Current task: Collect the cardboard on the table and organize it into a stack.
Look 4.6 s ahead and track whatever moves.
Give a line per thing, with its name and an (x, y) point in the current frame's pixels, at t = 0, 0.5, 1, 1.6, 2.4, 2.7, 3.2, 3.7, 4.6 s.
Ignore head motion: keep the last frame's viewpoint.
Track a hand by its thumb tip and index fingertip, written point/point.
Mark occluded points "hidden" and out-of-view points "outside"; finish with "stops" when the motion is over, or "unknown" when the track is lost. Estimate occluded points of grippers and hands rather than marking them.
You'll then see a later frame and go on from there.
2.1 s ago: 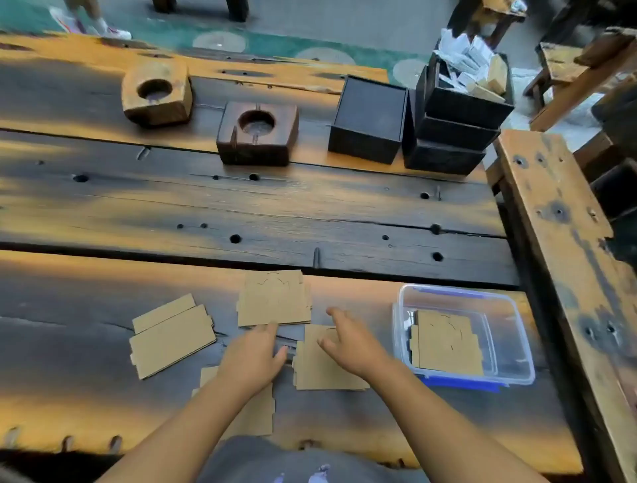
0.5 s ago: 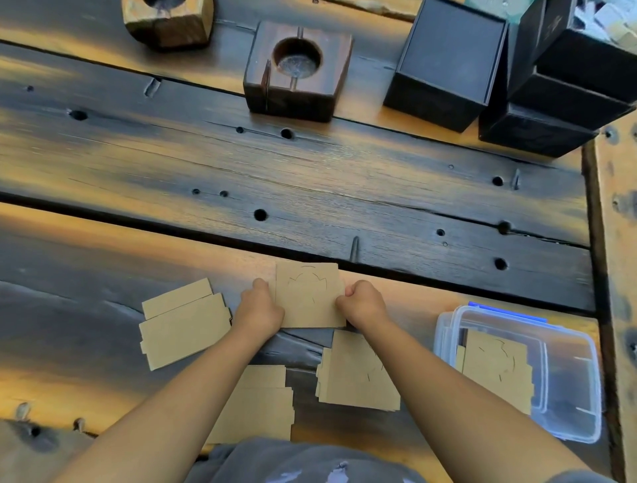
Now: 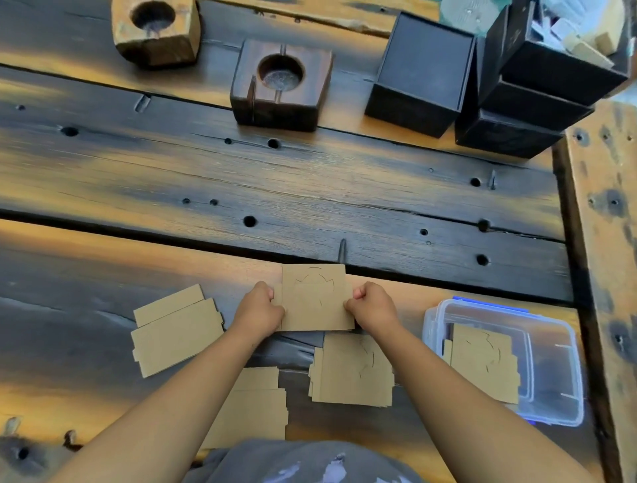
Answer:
die-cut cardboard piece: (314, 298) (352, 357) (361, 374) (359, 372) (357, 385) (357, 392) (349, 392) (311, 393) (234, 413)
left hand: (280, 307)/(273, 299) (312, 356)/(304, 350) (321, 372)/(317, 369) (316, 372)/(312, 366) (317, 384)/(311, 375) (317, 391)/(309, 382) (312, 396)/(301, 386) (274, 400)/(264, 391) (207, 415)/(193, 410)
right hand: (349, 301)/(354, 299) (388, 362)/(393, 365) (400, 384)/(398, 381) (393, 382)/(393, 375) (385, 391)/(390, 397) (390, 401)/(387, 402) (386, 396)/(387, 392) (354, 394)/(351, 389) (283, 412)/(285, 411)

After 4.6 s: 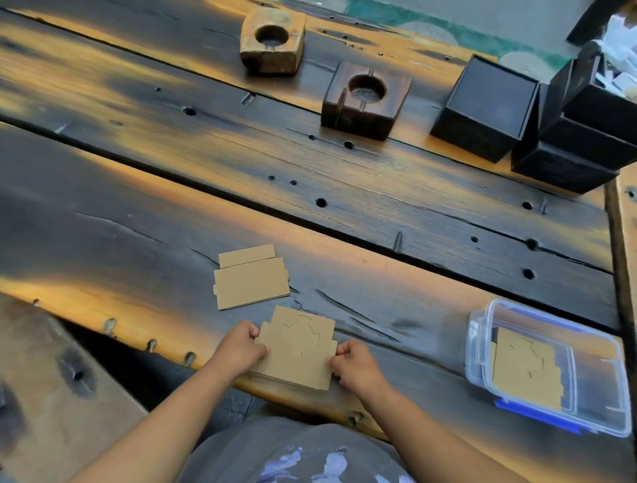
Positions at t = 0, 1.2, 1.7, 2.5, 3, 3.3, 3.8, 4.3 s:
die-cut cardboard piece: (297, 347) (311, 364) (297, 349) (250, 274) (251, 272) (252, 272) (253, 273) (278, 277)
left hand: (267, 350)/(258, 342) (278, 378)/(279, 372) (267, 366)/(257, 360) (225, 287)/(215, 283) (227, 285)/(218, 280) (228, 284)/(215, 281) (226, 283)/(224, 279) (247, 289)/(256, 283)
right hand: (333, 362)/(336, 360) (344, 370)/(346, 367) (333, 346)/(339, 339) (283, 273)/(286, 266) (282, 270)/(284, 264) (282, 272)/(284, 265) (279, 271)/(285, 270) (305, 283)/(307, 285)

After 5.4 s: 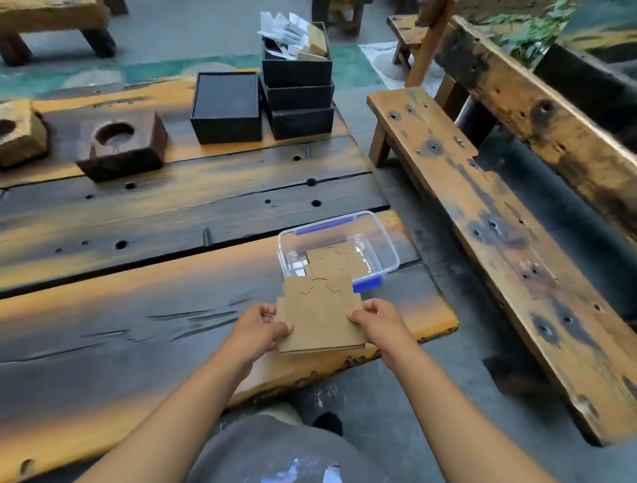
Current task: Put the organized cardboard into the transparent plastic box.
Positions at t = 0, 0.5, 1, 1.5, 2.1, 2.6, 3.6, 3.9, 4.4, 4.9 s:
die-cut cardboard piece: (320, 314) (321, 267) (334, 241) (338, 244) (337, 249) (337, 257) (338, 266) (338, 264) (338, 270) (339, 272)
left hand: (290, 327)/(283, 317) (294, 277)/(286, 270) (310, 249)/(299, 249) (317, 253)/(312, 254) (316, 256)/(311, 259) (320, 265)/(314, 268) (320, 269)/(317, 273) (318, 261)/(315, 264) (325, 270)/(313, 272) (326, 276)/(310, 276)
right hand: (349, 314)/(349, 313) (348, 265)/(351, 264) (357, 236)/(360, 235) (359, 241)/(364, 235) (358, 245)/(362, 241) (358, 254)/(363, 249) (359, 262)/(359, 253) (354, 256)/(354, 254) (350, 258)/(355, 256) (351, 263)/(356, 255)

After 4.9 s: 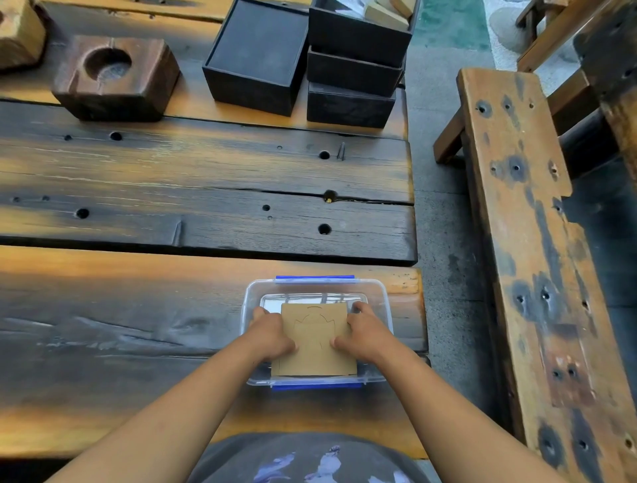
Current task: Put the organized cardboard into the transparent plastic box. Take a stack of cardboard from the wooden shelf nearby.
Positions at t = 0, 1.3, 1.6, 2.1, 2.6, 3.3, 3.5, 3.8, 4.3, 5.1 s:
die-cut cardboard piece: (315, 340) (316, 340) (316, 341) (315, 340) (332, 362) hidden hidden hidden hidden hidden
left hand: (295, 342)/(280, 328) (301, 343)/(280, 324) (300, 341)/(281, 323) (301, 345)/(281, 330) (328, 358)/(332, 327) outside outside outside unknown
right hand: (331, 337)/(346, 319) (336, 346)/(346, 319) (336, 343)/(345, 316) (339, 345)/(344, 325) (361, 386)/(383, 365) outside outside outside unknown

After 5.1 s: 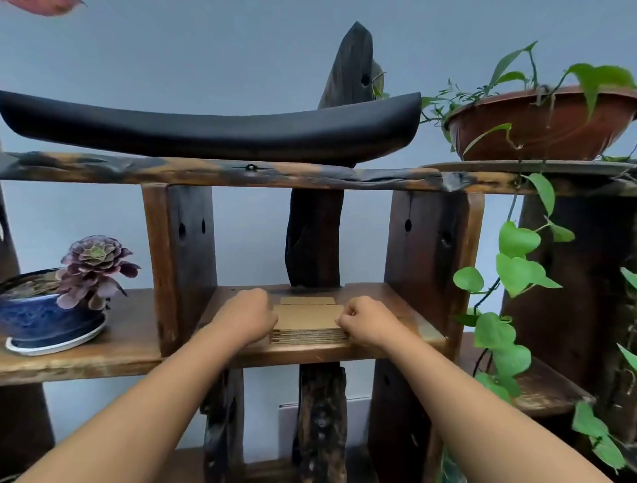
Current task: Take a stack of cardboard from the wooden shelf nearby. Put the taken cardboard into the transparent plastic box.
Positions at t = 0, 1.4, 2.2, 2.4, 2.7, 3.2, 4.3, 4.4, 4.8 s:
thick stack of plain cardboard: (308, 320) (310, 321) (357, 432) outside outside hidden hidden hidden hidden
left hand: (272, 309)/(265, 318) (290, 320)/(271, 331) (332, 442)/(313, 452) outside outside unknown
right hand: (339, 317)/(343, 324) (319, 319)/(335, 319) (378, 429)/(405, 420) outside outside unknown

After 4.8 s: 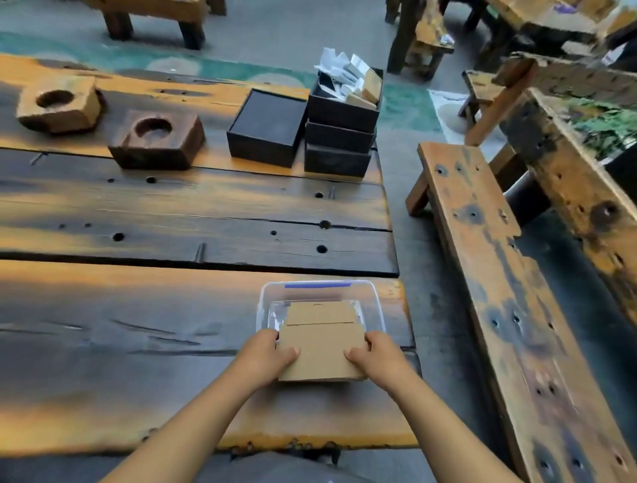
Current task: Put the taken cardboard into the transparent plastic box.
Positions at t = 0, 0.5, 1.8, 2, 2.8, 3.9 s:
thick stack of plain cardboard: (321, 344) (322, 326) (322, 333) (321, 334) (322, 337) (321, 343)
left hand: (297, 346)/(289, 349) (301, 330)/(294, 330) (300, 333)/(289, 333) (308, 326)/(296, 320) (313, 338)/(299, 331) (313, 338)/(294, 336)
right hand: (346, 349)/(353, 352) (345, 330)/(351, 330) (339, 331)/(347, 323) (334, 325)/(345, 325) (331, 333)/(341, 327) (330, 339)/(338, 333)

